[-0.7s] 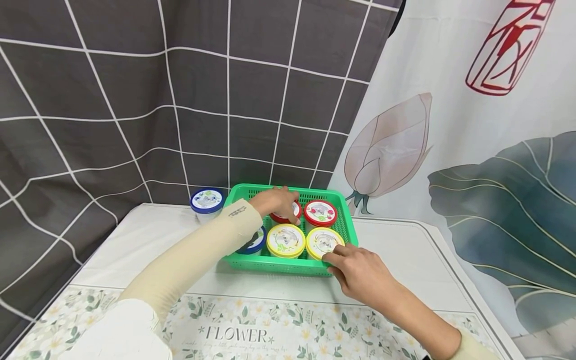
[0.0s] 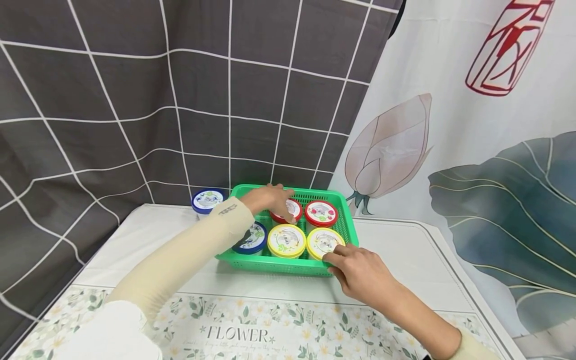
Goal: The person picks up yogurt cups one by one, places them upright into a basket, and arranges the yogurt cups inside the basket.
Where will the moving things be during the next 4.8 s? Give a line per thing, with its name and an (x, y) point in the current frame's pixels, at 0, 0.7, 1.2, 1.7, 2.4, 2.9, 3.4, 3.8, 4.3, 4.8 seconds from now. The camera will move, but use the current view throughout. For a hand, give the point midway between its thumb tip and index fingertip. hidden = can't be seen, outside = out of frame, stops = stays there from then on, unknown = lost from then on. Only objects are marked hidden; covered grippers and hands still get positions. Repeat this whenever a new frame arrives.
left hand: (297, 206) (274, 195) (249, 187) (228, 184) (223, 196) (225, 199) (224, 200) (224, 202) (222, 199) (222, 190)

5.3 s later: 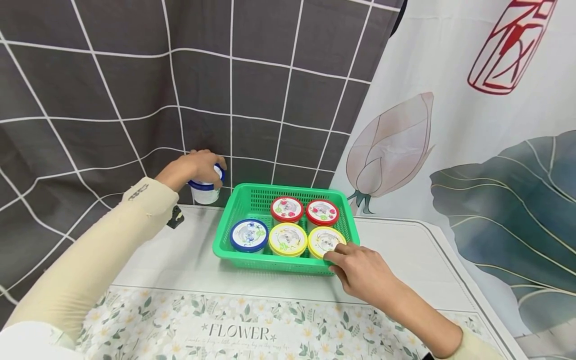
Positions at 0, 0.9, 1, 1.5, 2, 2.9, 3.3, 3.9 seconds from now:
white yogurt cup with blue lid: (206, 184) (222, 181) (225, 181) (238, 184) (249, 187) (260, 202) (257, 207) (255, 209)
left hand: (223, 177) (241, 174) (244, 175) (257, 178) (267, 182) (278, 198) (274, 201) (273, 205)

